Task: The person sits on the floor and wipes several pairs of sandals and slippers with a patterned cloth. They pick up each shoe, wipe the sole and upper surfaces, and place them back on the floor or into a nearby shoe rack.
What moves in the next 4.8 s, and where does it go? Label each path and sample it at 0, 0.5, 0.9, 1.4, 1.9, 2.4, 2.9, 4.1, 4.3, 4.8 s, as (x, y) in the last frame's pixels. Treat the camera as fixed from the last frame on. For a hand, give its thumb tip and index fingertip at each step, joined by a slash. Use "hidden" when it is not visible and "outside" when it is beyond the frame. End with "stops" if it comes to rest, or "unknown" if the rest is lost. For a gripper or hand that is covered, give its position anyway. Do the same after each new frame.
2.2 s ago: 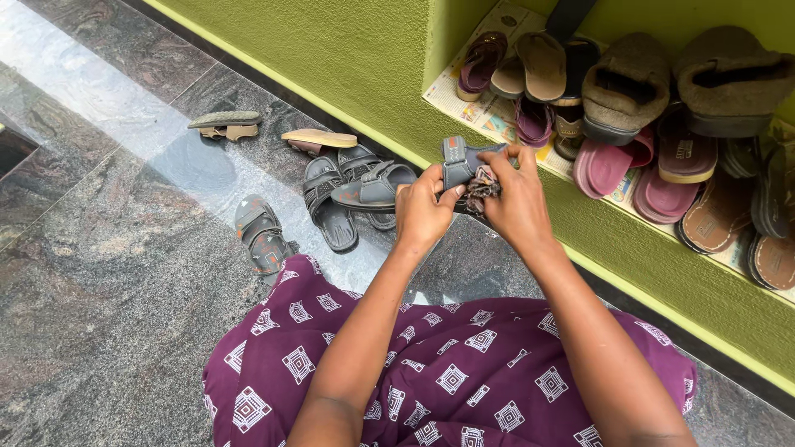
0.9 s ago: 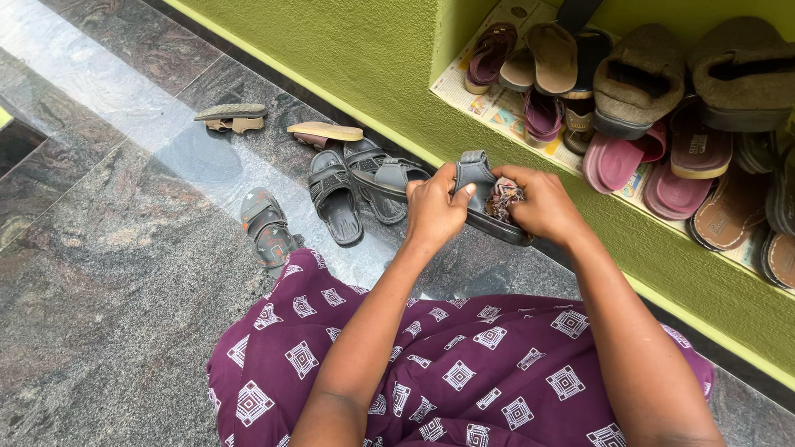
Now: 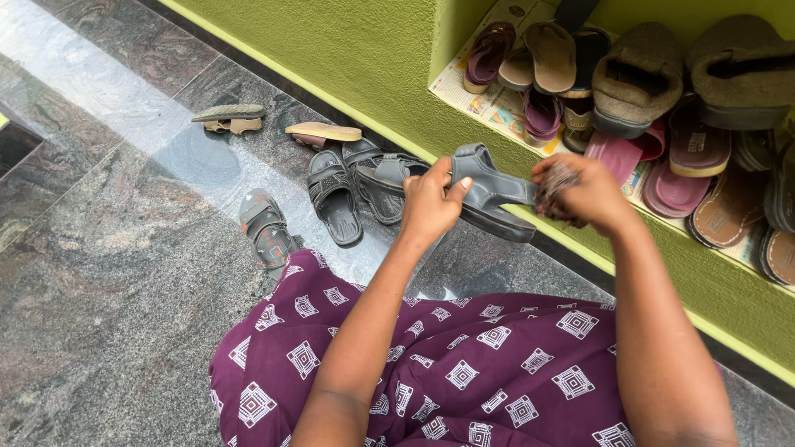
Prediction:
grey sandal with orange marks: (465, 194) (463, 192) (485, 210) (462, 227) (478, 245) (479, 217) (467, 225) (459, 216) (465, 199) (471, 199)
patterned cloth: (555, 192) (540, 202) (517, 183) (482, 218) (474, 213) (537, 161) hidden hidden hidden hidden
left hand: (471, 183)/(458, 174) (442, 163)/(449, 159) (472, 176)/(444, 149) (381, 161)/(419, 194) (484, 241)/(488, 212) (466, 198)/(474, 188) (459, 184)/(471, 196) (455, 176)/(467, 190) (454, 186)/(467, 190) (452, 181)/(467, 182)
right hand: (548, 191)/(529, 167) (522, 201)/(515, 188) (514, 170)/(515, 153) (492, 216)/(467, 191) (485, 216)/(471, 190) (543, 153)/(560, 129) (478, 189)/(479, 173) (463, 202)/(466, 190) (463, 199)/(467, 191) (466, 184)/(468, 176)

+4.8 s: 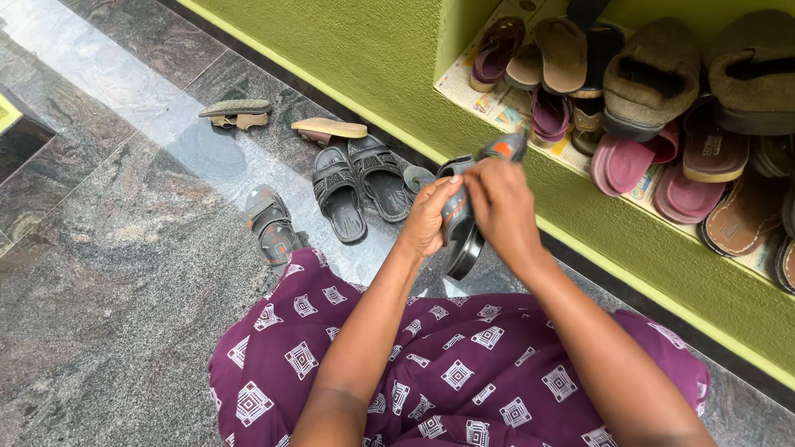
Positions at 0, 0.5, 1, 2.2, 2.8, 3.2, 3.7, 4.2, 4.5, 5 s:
grey sandal with orange marks: (472, 202) (468, 144) (474, 124) outside outside stops
grey sandal with orange marks: (271, 225) (271, 225) (271, 225) (271, 225) (271, 225) (271, 225) (271, 225) (272, 186) (306, 166) (342, 149)
patterned cloth: hidden hidden hidden hidden (757, 93) (402, 179) (406, 195) (393, 202) (366, 181) (414, 185)
left hand: (455, 181)/(470, 182) (467, 210)/(452, 212) (473, 214)/(471, 207) (770, 197)/outside (652, 212)/(680, 197) (394, 228)/(393, 225) (353, 215)/(353, 207) (309, 214)/(282, 211) (342, 204)/(328, 198) (386, 184)/(367, 155)
right hand: (469, 185)/(471, 177) (463, 192)/(468, 182) (462, 203)/(450, 180) outside outside/(789, 70) (399, 157)/(401, 164) (396, 195)/(402, 184) (381, 204)/(387, 191) (363, 200)/(365, 166) (438, 217)/(400, 182)

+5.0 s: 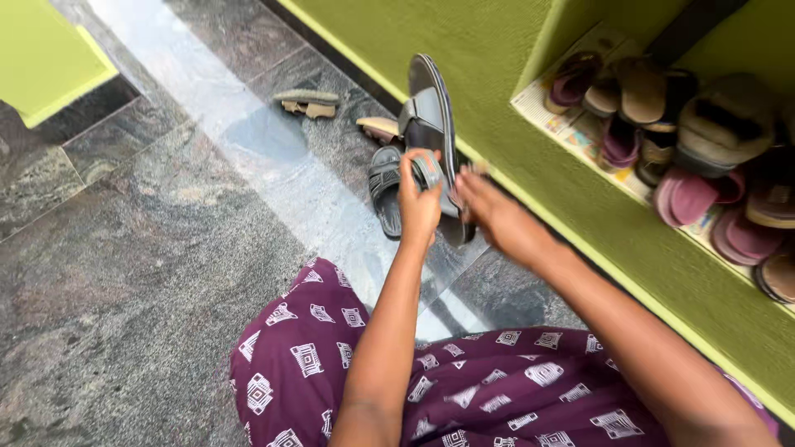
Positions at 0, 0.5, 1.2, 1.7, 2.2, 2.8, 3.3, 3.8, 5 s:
grey sandal with orange marks: (434, 143) (524, 192) (451, 163) (472, 186) (479, 195) (482, 197) (568, 194) (565, 185) (508, 173)
patterned cloth: (470, 186) (507, 138) (514, 209) (499, 183) (490, 240) (495, 208) (574, 147) (585, 136) (507, 172)
left hand: (441, 182)/(428, 153) (489, 190)/(487, 156) (455, 173)/(442, 150) (461, 172)/(445, 156) (438, 164)/(422, 161) (453, 182)/(462, 172) (483, 158)/(436, 141) (531, 223)/(462, 148) (486, 185)/(426, 165)
right hand: (488, 220)/(457, 182) (510, 149)/(517, 133) (505, 228)/(508, 207) (511, 188)/(501, 175) (510, 230)/(510, 205) (499, 247)/(486, 212) (551, 188)/(587, 138) (560, 151)/(590, 111) (515, 197)/(513, 174)

